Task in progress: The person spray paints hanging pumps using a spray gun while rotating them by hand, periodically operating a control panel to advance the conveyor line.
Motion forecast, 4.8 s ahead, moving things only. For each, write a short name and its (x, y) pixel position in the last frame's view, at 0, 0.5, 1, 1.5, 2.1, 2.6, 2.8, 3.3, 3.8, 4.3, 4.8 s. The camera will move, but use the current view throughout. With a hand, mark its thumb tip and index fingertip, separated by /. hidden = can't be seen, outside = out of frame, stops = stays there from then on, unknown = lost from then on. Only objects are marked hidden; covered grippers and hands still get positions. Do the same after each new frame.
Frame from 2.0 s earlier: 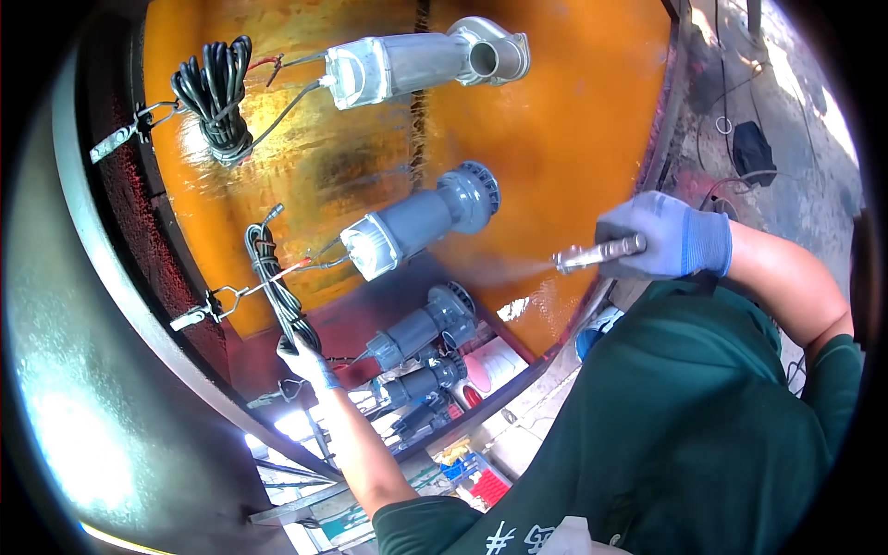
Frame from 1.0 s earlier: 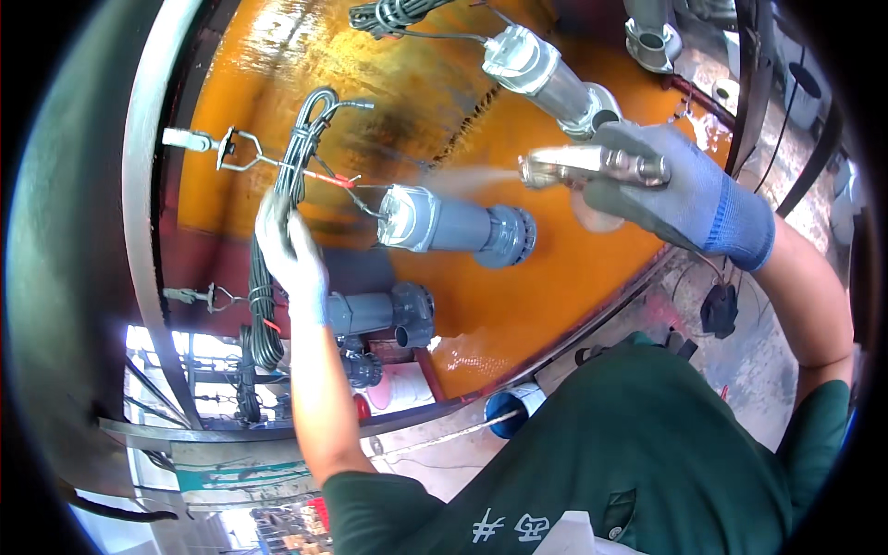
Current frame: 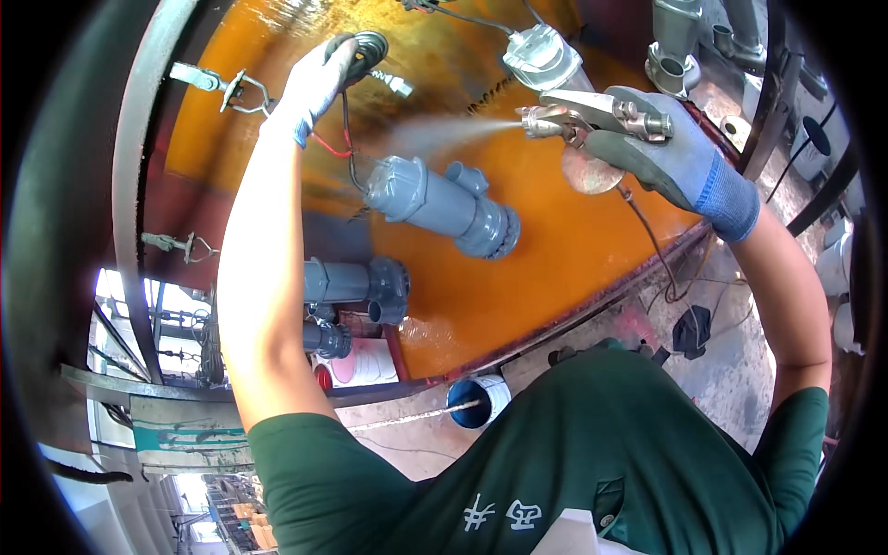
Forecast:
metal spray gun: (591, 130) (573, 130) (550, 114) (522, 80) (522, 118) (568, 111) (535, 69) (565, 115) (565, 146) (495, 206) (500, 101)
blue-gray pump with coiled black cable: (441, 207) (429, 209) (418, 202) (423, 194) (426, 200) (423, 197) (410, 202) (415, 201) (417, 205) (405, 207) (416, 202)
left hand: (352, 47)/(350, 37) (325, 82)/(337, 71) (268, 169)/(286, 151) (249, 193)/(257, 180) (245, 194)/(254, 179) (239, 184)/(220, 172) (268, 182)/(252, 148) (271, 224)/(274, 197) (257, 244)/(255, 223) (262, 244)/(257, 224) (244, 247)/(242, 228)
right hand: (592, 151)/(587, 136) (568, 144)/(555, 128) (558, 130)/(542, 123) (531, 98)/(537, 88) (538, 143)/(524, 114) (574, 132)/(566, 105) (562, 99)/(551, 65) (576, 136)/(573, 114) (583, 181)/(565, 155) (518, 216)/(513, 180) (505, 142)/(503, 117)

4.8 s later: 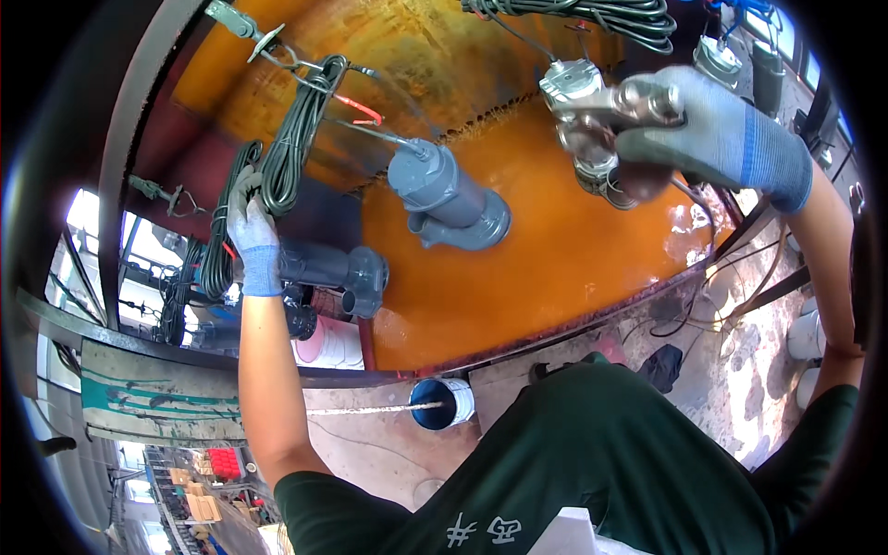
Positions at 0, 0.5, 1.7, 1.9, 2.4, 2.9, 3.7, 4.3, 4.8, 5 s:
metal spray gun: (617, 121) (563, 64) (629, 158) (623, 240) (605, 305) (597, 318) (634, 354) (620, 300) (585, 354) (560, 358)
blue-gray pump with coiled black cable: (447, 197) (438, 211) (431, 206) (428, 207) (427, 203) (441, 202) (413, 207) (400, 216) stops
left hand: (252, 198)/(256, 178) (240, 178)/(245, 165) (237, 177)/(239, 171) (230, 184)/(232, 179) (222, 203)/(220, 197) (265, 202)/(254, 186) (267, 172)/(243, 152) (283, 219)/(257, 196) (464, 453)/(467, 453) (465, 482)/(466, 482)
right hand: (618, 158)/(609, 136) (600, 126)/(562, 101) (636, 186)/(624, 141) (633, 261)/(636, 240) (611, 308)/(612, 300) (603, 329)/(602, 321) (630, 364)/(632, 355) (617, 315)/(624, 308) (581, 366)/(585, 358) (557, 369)/(562, 354)

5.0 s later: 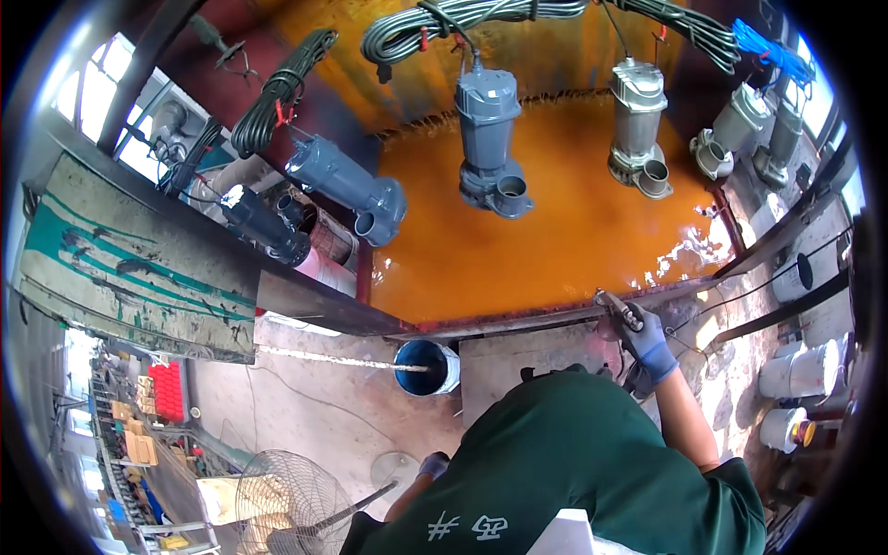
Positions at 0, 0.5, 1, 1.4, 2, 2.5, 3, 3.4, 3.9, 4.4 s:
metal spray gun: (616, 312) (586, 155) (595, 201) (607, 289) (646, 400) (650, 422) (666, 404) (670, 390) (671, 400) hidden
left hand: (450, 457)/(449, 457) (446, 407)/(448, 414) (450, 456)/(450, 464) (454, 437)/(456, 442) (456, 422)/(456, 426) (499, 371)/(498, 374) (500, 390)/(495, 390) (510, 388)/(505, 390) (500, 398)/(497, 402) (481, 394)/(469, 383)
right hand: (614, 321)/(616, 309) (585, 171)/(589, 170) (598, 206)/(592, 201) (606, 298)/(609, 286) (633, 416)/(644, 409) (639, 433)/(648, 426) (658, 415)/(665, 407) (664, 397)/(664, 394) (665, 403)/(666, 399) (669, 401)/(672, 395)

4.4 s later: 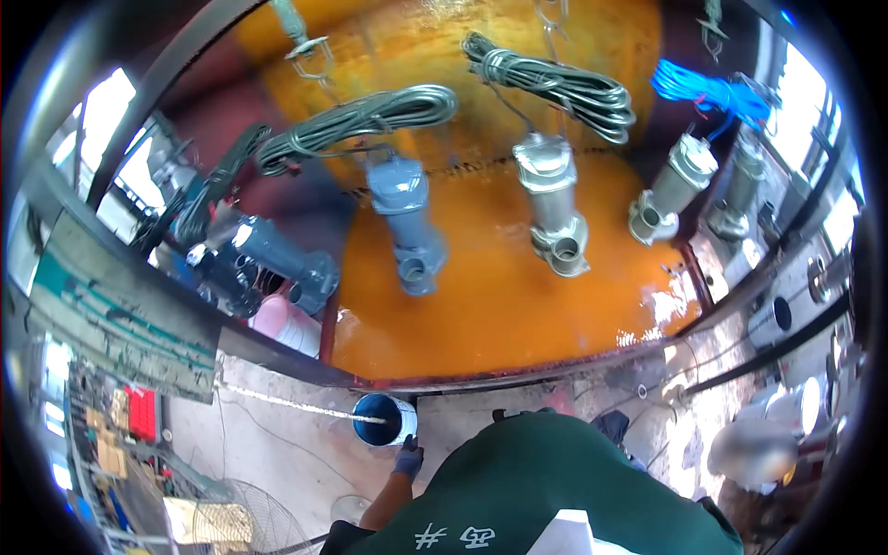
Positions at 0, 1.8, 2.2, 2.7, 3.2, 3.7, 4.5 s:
metal spray gun: hidden hidden (611, 421) (626, 366) (615, 351) (625, 377) (617, 366)
silver pump with coiled black cable: (552, 201) (552, 201) (552, 201) (552, 201) (550, 204) (533, 203) (533, 203)
left hand: (422, 448)/(412, 437) (290, 423)/(283, 418) (394, 394)/(396, 391) (557, 132)/(545, 72) (548, 98)/(544, 54) (235, 359)/(217, 350) (151, 384)/(128, 388)
right hand: (616, 460)/(621, 454) (590, 397)/(589, 393) (606, 424)/(613, 421) (623, 373)/(625, 370) (615, 361)/(616, 357) (625, 375)/(616, 361) (612, 364)/(610, 353)

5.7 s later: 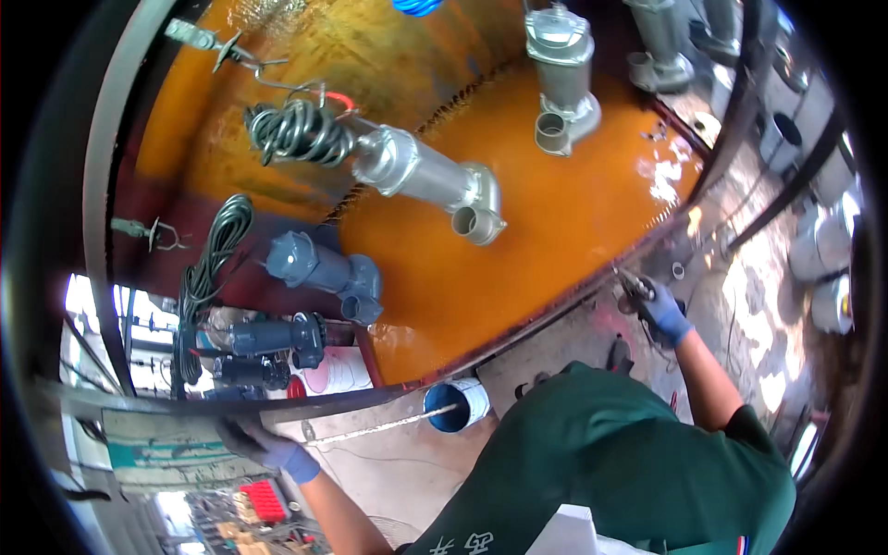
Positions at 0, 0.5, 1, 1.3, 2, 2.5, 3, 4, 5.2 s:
metal spray gun: (631, 287) (604, 283) (608, 244) (606, 252) (607, 276) (591, 294) (591, 282) (587, 254) (585, 286)
silver pump with coiled black cable: (427, 179) (429, 184) (407, 187) (393, 193) (401, 191) (423, 194) (427, 199) (351, 197) (374, 180)
left hand: (243, 423)/(220, 418) (280, 155)/(270, 120) (237, 203)/(216, 182) (223, 202)/(207, 189) (232, 131)/(225, 130) (320, 20)/(308, 17) (269, 69)/(246, 48) (230, 217)/(241, 221) (362, 156)/(360, 142)
right hand: (632, 296)/(627, 291) (609, 292)/(609, 290) (606, 253)/(605, 257) (605, 256)/(602, 265) (608, 283)/(604, 287) (597, 307)/(597, 303) (595, 292)/(597, 293) (592, 263)/(592, 266) (589, 292)/(581, 295)

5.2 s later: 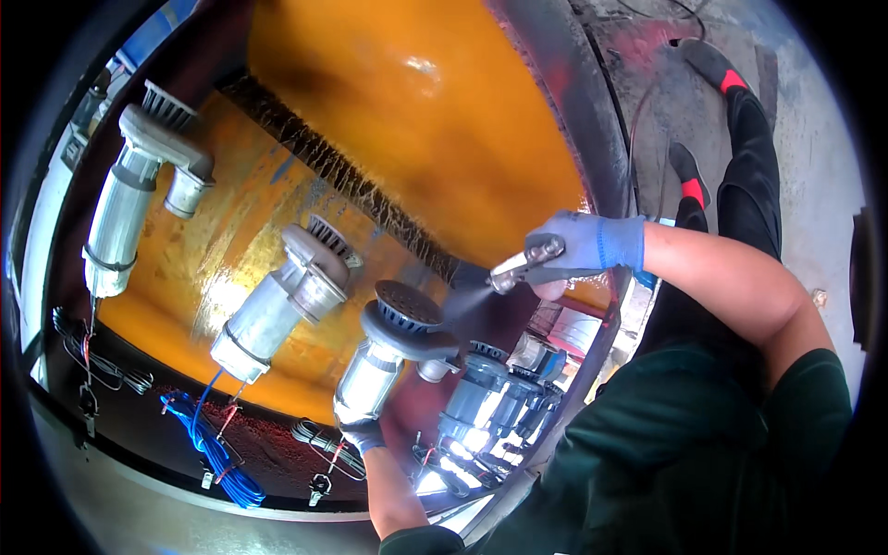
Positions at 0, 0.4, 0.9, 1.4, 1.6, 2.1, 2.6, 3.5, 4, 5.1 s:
metal spray gun: (526, 265) (523, 281) (538, 274) (499, 294) (511, 359) (478, 397) (484, 415) (488, 341) (507, 313) (490, 324)
silver pump with coiled black cable: (384, 357) (395, 367) (401, 369) (400, 359) (407, 355) (409, 344) (413, 343) (427, 355) (407, 359) (417, 369)
left hand: (360, 392)/(351, 380) (377, 398)/(360, 387) (384, 405)/(365, 391) (379, 387)/(356, 380) (362, 399)/(362, 385) (363, 401)/(366, 389) (365, 398)/(364, 383) (414, 414)/(416, 413) (377, 412)/(376, 415) (367, 411)/(374, 413)
right hand: (531, 279)/(540, 266) (530, 297)/(539, 280) (543, 291)/(559, 272) (506, 315)/(522, 293) (521, 371)/(529, 343) (486, 408)/(489, 388) (497, 426)/(504, 401) (490, 362)/(505, 338) (510, 331)/(516, 309) (500, 340)/(514, 316)

